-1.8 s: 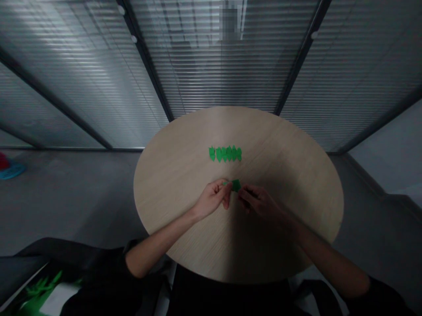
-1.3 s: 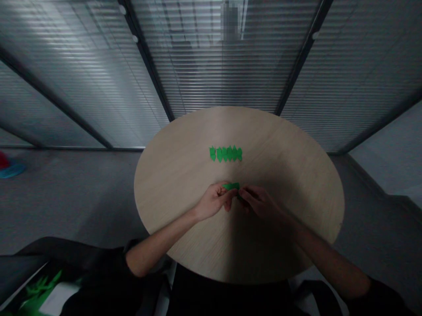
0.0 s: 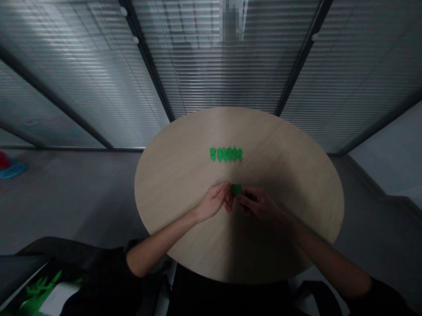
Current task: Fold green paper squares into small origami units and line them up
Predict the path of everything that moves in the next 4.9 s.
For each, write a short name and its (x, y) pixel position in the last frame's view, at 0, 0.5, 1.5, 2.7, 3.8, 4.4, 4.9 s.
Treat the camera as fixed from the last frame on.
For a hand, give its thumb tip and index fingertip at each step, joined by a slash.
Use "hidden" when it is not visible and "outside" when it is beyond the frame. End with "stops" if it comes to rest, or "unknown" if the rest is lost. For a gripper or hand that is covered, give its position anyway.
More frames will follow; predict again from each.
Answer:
left hand: (232, 181)/(230, 203) (231, 181)/(230, 201) (234, 184)/(236, 184) (237, 189)/(227, 187) (236, 196)/(230, 175) (234, 187)/(230, 188) (235, 195)/(237, 191)
right hand: (235, 196)/(241, 206) (235, 196)/(240, 206) (236, 193)/(237, 202) (239, 190)/(241, 202) (242, 185)/(243, 193) (240, 188)/(238, 184) (243, 187)/(240, 186)

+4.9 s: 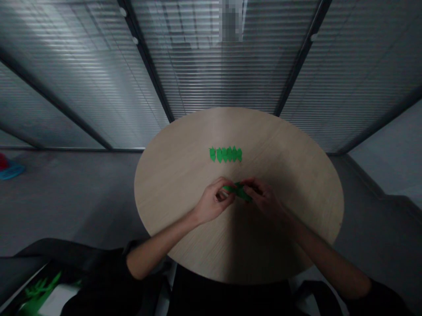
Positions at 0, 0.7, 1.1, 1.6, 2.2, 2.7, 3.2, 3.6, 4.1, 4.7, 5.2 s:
right hand: (242, 187)/(240, 186) (237, 196)/(236, 190) (243, 189)/(241, 187) (242, 192)/(241, 189) (243, 190)/(240, 189) (244, 188)/(243, 186) (245, 185)/(244, 186) (246, 185)/(246, 186) (245, 187)/(245, 187) (241, 193)/(240, 190) (240, 194)/(239, 191)

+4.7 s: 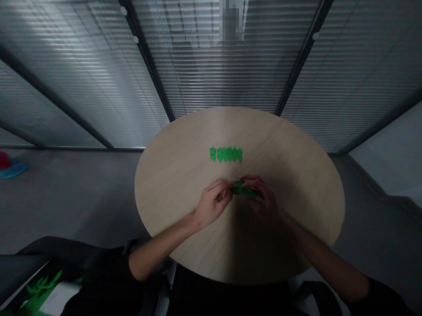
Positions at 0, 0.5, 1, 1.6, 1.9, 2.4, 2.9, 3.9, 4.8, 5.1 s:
left hand: (231, 191)/(237, 190) (233, 192)/(237, 192) (236, 193)/(235, 192) (237, 193)/(231, 193) (236, 192)/(231, 192) (238, 195)/(232, 191) (238, 193)/(230, 193) (240, 194)/(232, 187) (238, 191)/(235, 189) (237, 190)/(234, 189)
right hand: (242, 193)/(241, 190) (240, 194)/(240, 191) (242, 192)/(241, 191) (244, 189)/(247, 189) stops

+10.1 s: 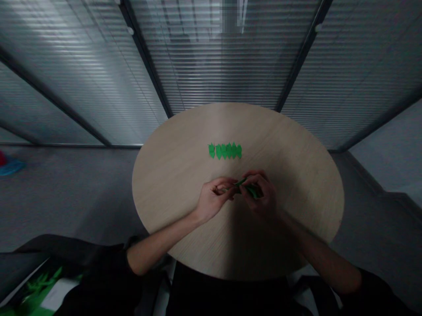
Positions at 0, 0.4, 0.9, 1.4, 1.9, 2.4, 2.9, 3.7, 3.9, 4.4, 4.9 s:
green origami paper: (248, 188) (244, 184) (243, 183) (242, 184) (241, 184) (242, 185) (243, 185) (238, 186) (235, 185) (234, 184) (232, 187)
left hand: (240, 190)/(237, 185) (236, 187)/(235, 185) (237, 189)/(236, 185) (238, 189)/(236, 188) (235, 187)/(236, 183) (238, 187)/(237, 185) (240, 189)/(238, 190) (236, 189)/(234, 195) (234, 188)/(231, 195) (233, 187)/(226, 194) (238, 194)/(239, 180)
right hand: (242, 187)/(244, 187) (237, 185)/(243, 175) (237, 186)/(240, 181) (238, 186)/(240, 181) (239, 185)/(239, 184) (241, 184)/(243, 186) (240, 185)/(243, 187) (239, 188)/(240, 189) (237, 190)/(237, 188) (242, 188)/(240, 184) (240, 186)/(241, 185)

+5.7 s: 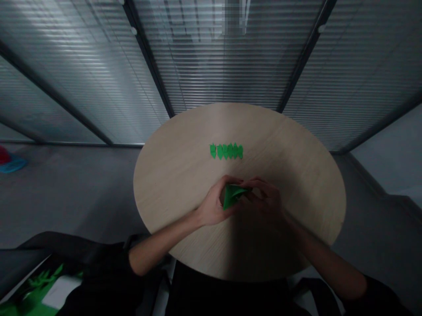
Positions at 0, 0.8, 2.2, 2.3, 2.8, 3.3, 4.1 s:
green origami paper: (233, 194) (230, 193) (225, 190) stops
left hand: (240, 203)/(240, 185) (239, 198)/(240, 192) (238, 191)/(234, 191) (238, 190)/(234, 191) (236, 189)/(232, 189) (235, 187)/(231, 188) (235, 191)/(232, 189)

